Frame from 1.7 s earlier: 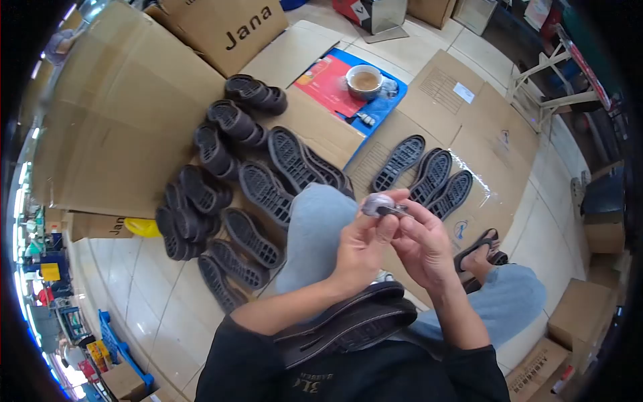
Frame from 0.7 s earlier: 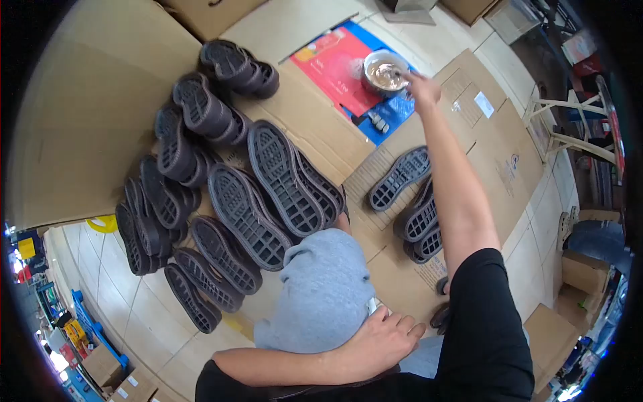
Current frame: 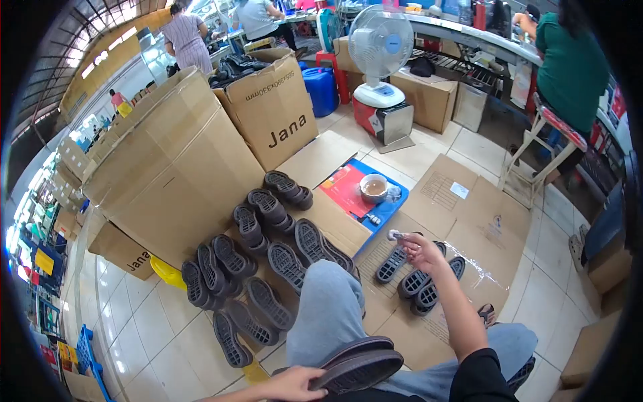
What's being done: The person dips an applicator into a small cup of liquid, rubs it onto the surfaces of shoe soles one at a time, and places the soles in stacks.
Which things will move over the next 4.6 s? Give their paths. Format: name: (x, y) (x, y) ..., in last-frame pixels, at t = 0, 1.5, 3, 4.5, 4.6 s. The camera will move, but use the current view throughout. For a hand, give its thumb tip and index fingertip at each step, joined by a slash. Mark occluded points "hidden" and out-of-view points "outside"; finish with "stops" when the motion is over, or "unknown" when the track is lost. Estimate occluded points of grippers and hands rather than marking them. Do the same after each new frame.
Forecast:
small metal applicator with cotton swab: (399, 236) (417, 249) (422, 280) (418, 303) (428, 282)
dark brown shoe sole: (359, 373) (415, 286) (403, 289) (413, 271) (418, 270)
left hand: (331, 396)/(330, 375) (384, 259)/(419, 267) (379, 257)/(415, 275) (389, 237)/(420, 248) (394, 235)/(421, 246)
right hand: (410, 234)/(405, 239) (431, 251)/(425, 245) (432, 296)/(428, 288) (430, 304)/(428, 296) (437, 283)/(433, 275)

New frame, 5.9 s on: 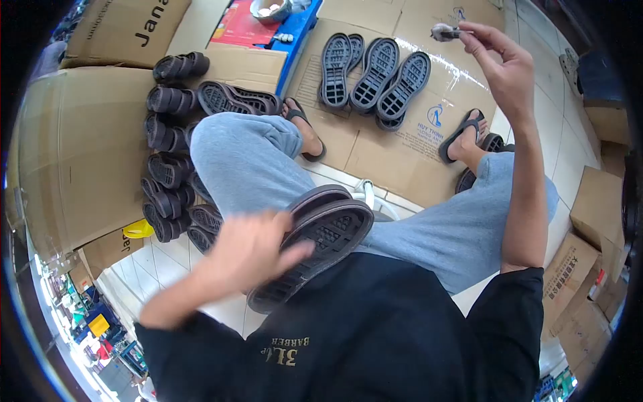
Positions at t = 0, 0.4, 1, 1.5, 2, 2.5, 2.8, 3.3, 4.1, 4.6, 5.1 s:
small metal applicator with cotton swab: (448, 33) (442, 41) (394, 4) (342, 4) (290, 221) (273, 31) (295, 17) (279, 176) (250, 113) (299, 152) (465, 45)
dark brown shoe sole: (314, 251) (320, 264) (339, 129) (337, 131) (252, 102) (271, 158) (270, 167) (247, 134) (274, 121) (281, 102) (323, 53)
left hand: (309, 242)/(285, 217) (293, 295)/(278, 279) (335, 147)/(362, 130) (277, 130)/(349, 119) (174, 106)/(268, 63) (186, 129)/(306, 122) (184, 141)/(302, 135) (178, 117)/(258, 96) (203, 101)/(272, 78) (216, 76)/(292, 57) (310, 26)/(310, 39)
right hand: (466, 38)/(461, 25) (469, 47)/(462, 36) (452, 21)/(422, 16) (392, 12)/(372, 15) (313, 218)/(307, 201) (311, 52)/(294, 36) (328, 52)/(309, 37) (317, 202)/(302, 191) (276, 134)/(271, 123) (329, 139)/(319, 126) (488, 50)/(481, 44)

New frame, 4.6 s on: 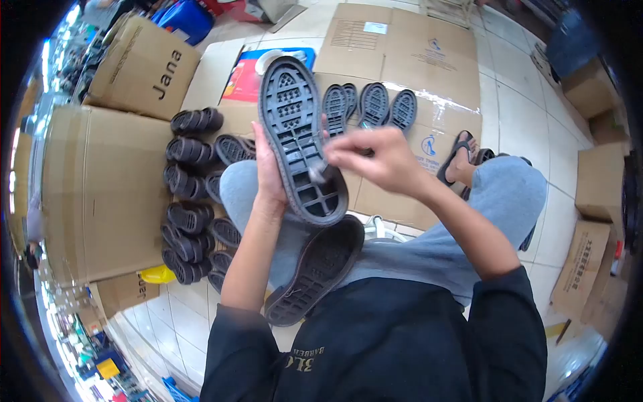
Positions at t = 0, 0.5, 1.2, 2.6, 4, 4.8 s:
small metal applicator with cotton swab: (321, 172) (430, 75) (433, 81) (328, 112) (334, 129) (311, 150)
dark brown shoe sole: (300, 142) (324, 103) (343, 105) stops
dark brown shoe sole: (316, 271) (316, 271) (316, 271) (345, 189) (327, 195) (331, 210)
left hand: (250, 121)/(306, 105) (311, 81)/(311, 93) (336, 175)/(326, 173) (312, 194)/(367, 181) (283, 167)/(351, 181) (284, 178)/(359, 204)
right hand: (342, 159)/(334, 152) (447, 73)/(442, 70) (444, 79)/(437, 80) (356, 108)/(344, 112) (352, 148)/(359, 143) (336, 167)/(335, 160)

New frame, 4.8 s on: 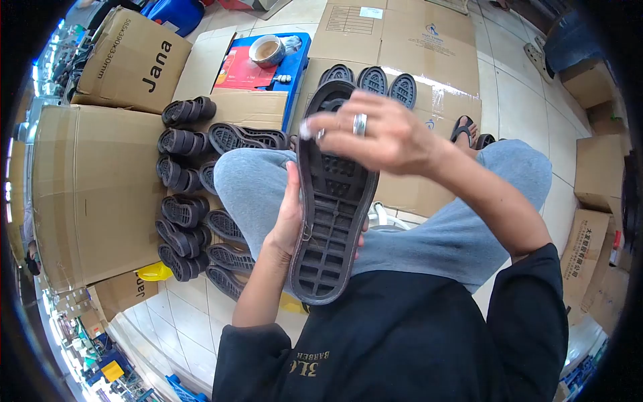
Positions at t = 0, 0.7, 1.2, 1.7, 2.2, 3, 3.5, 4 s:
small metal applicator with cotton swab: (310, 131) (349, 189) (336, 239) (356, 180) (467, 64) (451, 59) (337, 80) (337, 102)
dark brown shoe sole: (333, 197) (317, 170) (306, 159) (304, 143) (330, 102) (333, 94) stops
left hand: (281, 163)/(363, 190) (270, 150)/(334, 156) (254, 143)/(328, 135) (265, 111)/(329, 116) (324, 79)/(323, 92) (451, 75)/(443, 67) (348, 101)/(338, 83) (345, 115)/(336, 104)
right hand: (340, 148)/(338, 140) (376, 211)/(373, 201) (353, 235)/(354, 230) (382, 183)/(381, 180) (481, 70)/(478, 70) (476, 71)/(462, 77) (557, 227)/(553, 226) (529, 228)/(523, 223)

